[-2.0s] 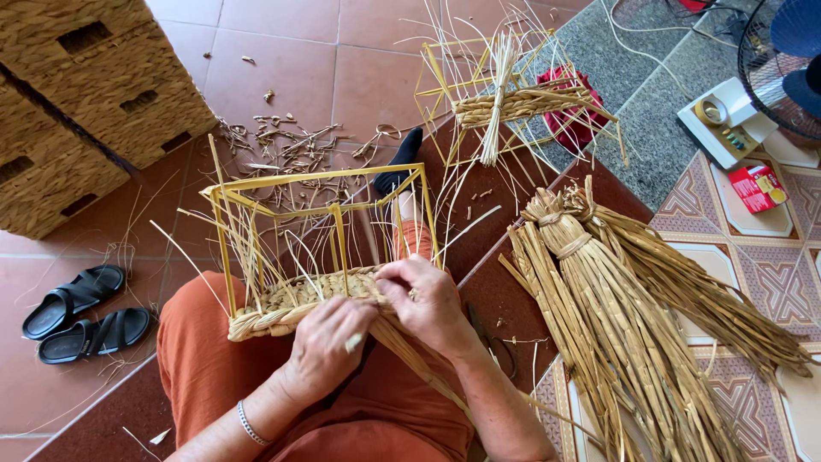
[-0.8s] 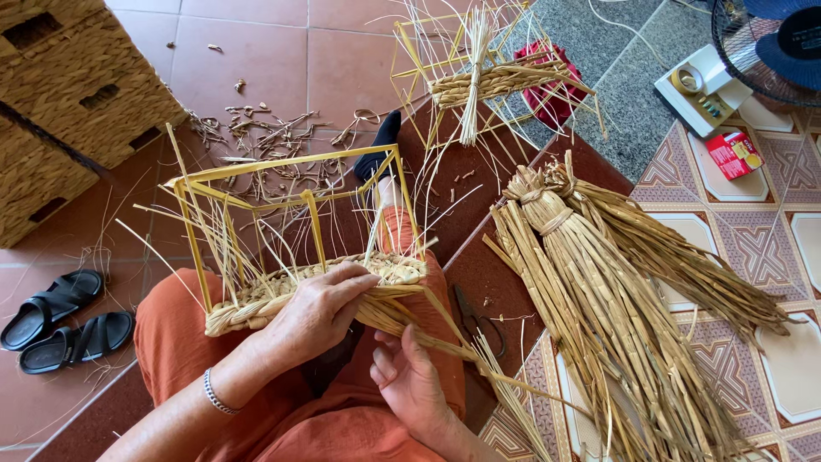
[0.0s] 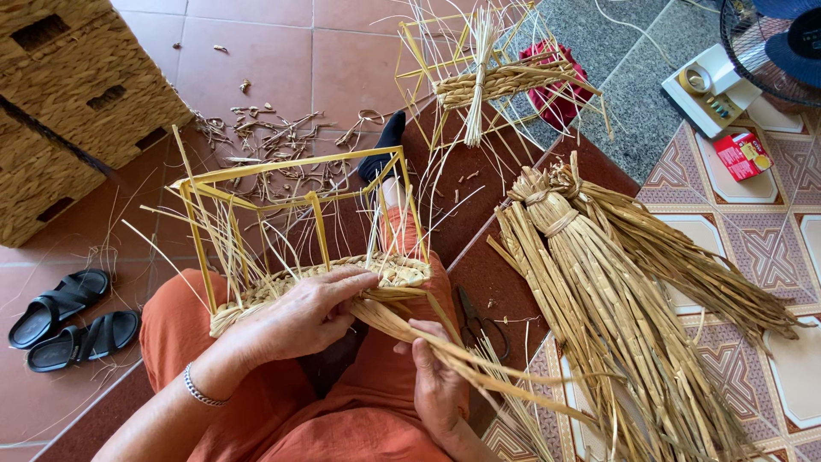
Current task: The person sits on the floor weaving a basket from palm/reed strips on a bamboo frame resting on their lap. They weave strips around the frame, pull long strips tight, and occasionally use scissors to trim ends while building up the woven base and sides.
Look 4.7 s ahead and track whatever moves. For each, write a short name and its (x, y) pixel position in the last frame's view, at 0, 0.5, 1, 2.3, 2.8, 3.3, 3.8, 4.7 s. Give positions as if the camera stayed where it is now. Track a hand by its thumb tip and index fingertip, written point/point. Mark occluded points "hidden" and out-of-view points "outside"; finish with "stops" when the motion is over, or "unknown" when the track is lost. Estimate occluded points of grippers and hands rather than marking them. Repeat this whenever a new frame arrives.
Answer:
left hand: (349, 315)/(377, 276) (387, 311)/(395, 289) (384, 291)/(387, 262) (385, 259)/(366, 261) (384, 259)/(365, 254) (373, 290)/(394, 261) (388, 259)/(380, 251) (409, 276)/(407, 262)
right hand: (419, 339)/(409, 323) (416, 286)/(423, 272) (449, 274)/(451, 267) (402, 302)/(408, 283) (386, 343)/(409, 307) (446, 312)/(431, 288) (424, 264)/(415, 248) (456, 259)/(447, 224)

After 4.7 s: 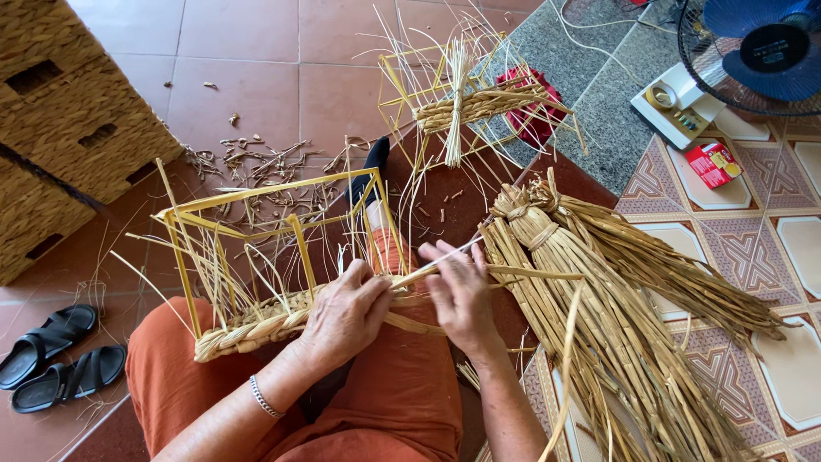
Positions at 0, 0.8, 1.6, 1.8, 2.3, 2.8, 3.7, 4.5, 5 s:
left hand: (389, 298)/(387, 283) (379, 283)/(373, 264) (379, 302)/(391, 288) (373, 310)/(394, 289) (375, 275)/(367, 251) (383, 269)/(377, 260) (393, 300)/(389, 279) (389, 319)/(398, 294) (300, 323)/(302, 311)
right hand: (434, 279)/(425, 245) (409, 297)/(424, 290) (446, 315)/(430, 306) (434, 336)/(425, 327) (432, 285)/(425, 279) (395, 238)/(388, 222) (399, 258)/(382, 248) (443, 265)/(422, 265) (462, 276)/(450, 272)

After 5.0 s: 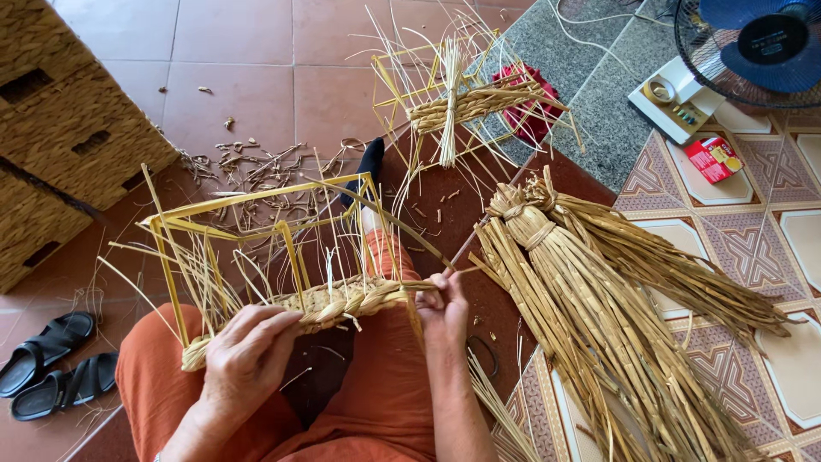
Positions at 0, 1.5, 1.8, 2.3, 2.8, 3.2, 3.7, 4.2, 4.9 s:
left hand: (295, 325)/(296, 313) (395, 284)/(393, 242) (372, 250)/(388, 266) (367, 280)/(368, 300) (396, 345)/(396, 348) (392, 318)/(418, 286) (399, 247)/(366, 188) (334, 314)/(353, 318) (199, 374)/(210, 356)
right hand: (461, 275)/(447, 271) (384, 236)/(382, 230) (407, 279)/(401, 297) (417, 263)/(408, 270) (414, 259)/(413, 254) (409, 249)/(397, 247) (404, 253)/(391, 268) (402, 253)/(409, 247) (386, 268)/(384, 257)

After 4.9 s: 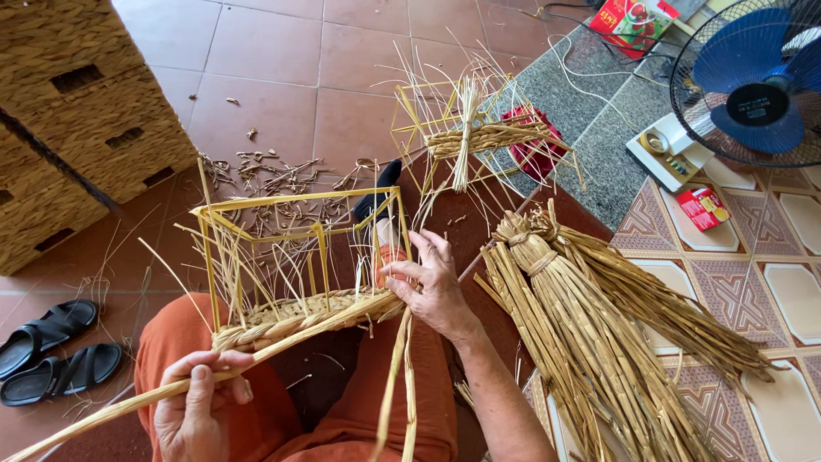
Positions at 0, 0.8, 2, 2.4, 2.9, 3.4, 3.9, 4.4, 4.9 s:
left hand: (197, 373)/(209, 356) (344, 328)/(362, 311) (366, 310)/(359, 307) (389, 268)/(375, 252) (386, 332)/(384, 325) (352, 322)/(342, 297) (333, 344)/(322, 346) (336, 383)/(329, 354) (338, 325)/(355, 297)
right hand: (388, 284)/(387, 274) (393, 275)/(390, 260) (398, 291)/(398, 286) (409, 292)/(404, 292) (392, 294)/(388, 289) (384, 315)/(387, 309) (386, 298)/(389, 292) (375, 300)/(371, 291) (382, 302)/(378, 293)

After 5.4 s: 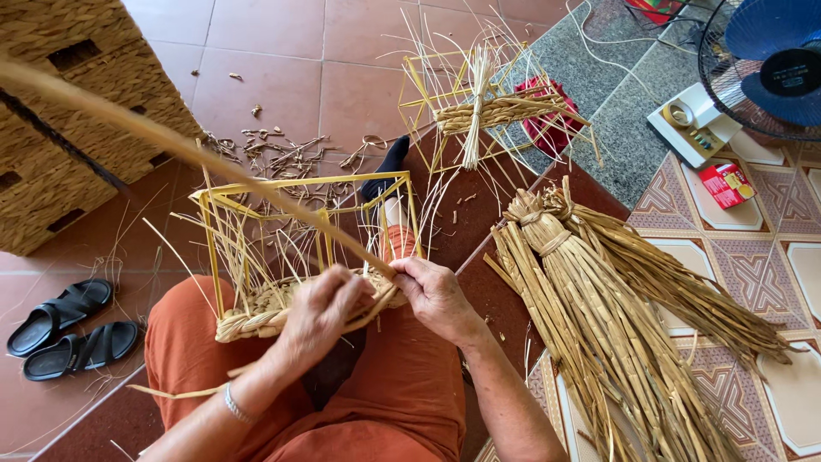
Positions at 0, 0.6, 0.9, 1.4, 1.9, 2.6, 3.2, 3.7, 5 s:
left hand: (361, 280)/(366, 288) (322, 316)/(321, 308) (287, 311)/(271, 305) (277, 333)/(256, 344) (272, 326)/(258, 344) (301, 390)/(285, 347) (321, 337)/(332, 323) (394, 311)/(372, 306) (296, 350)/(289, 339)
right hand: (391, 280)/(384, 274) (378, 284)/(383, 286) (422, 279)/(420, 273) (419, 291)/(404, 298) (411, 310)/(405, 311) (387, 309)/(393, 296) (383, 336)/(371, 316) (390, 316)/(386, 310) (483, 287)/(477, 280)

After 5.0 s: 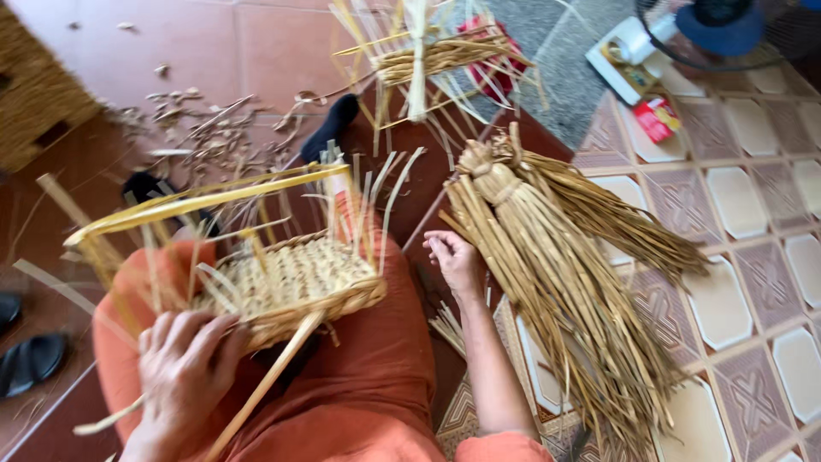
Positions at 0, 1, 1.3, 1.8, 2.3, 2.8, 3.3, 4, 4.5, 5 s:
long dried reed strip: hidden (412, 278) (322, 335) outside outside (29, 383) (32, 379) (125, 366) (48, 382) (60, 384)
left hand: (241, 331)/(231, 321) (314, 350)/(300, 311) (260, 315)/(276, 300) outside (17, 344)/outside (311, 294)/(300, 281) (310, 316)/(302, 288) (143, 372)/(111, 372) (266, 290)/(268, 266) (271, 255)/(252, 214)
right hand: (432, 239)/(426, 233) (435, 301)/(430, 293) (364, 351)/(348, 340) (331, 305)/(330, 291) (309, 284)/(309, 276) (328, 302)/(329, 296) (313, 272)/(315, 266) (300, 298)/(294, 281) (302, 274)/(300, 250) (281, 283)/(297, 278)

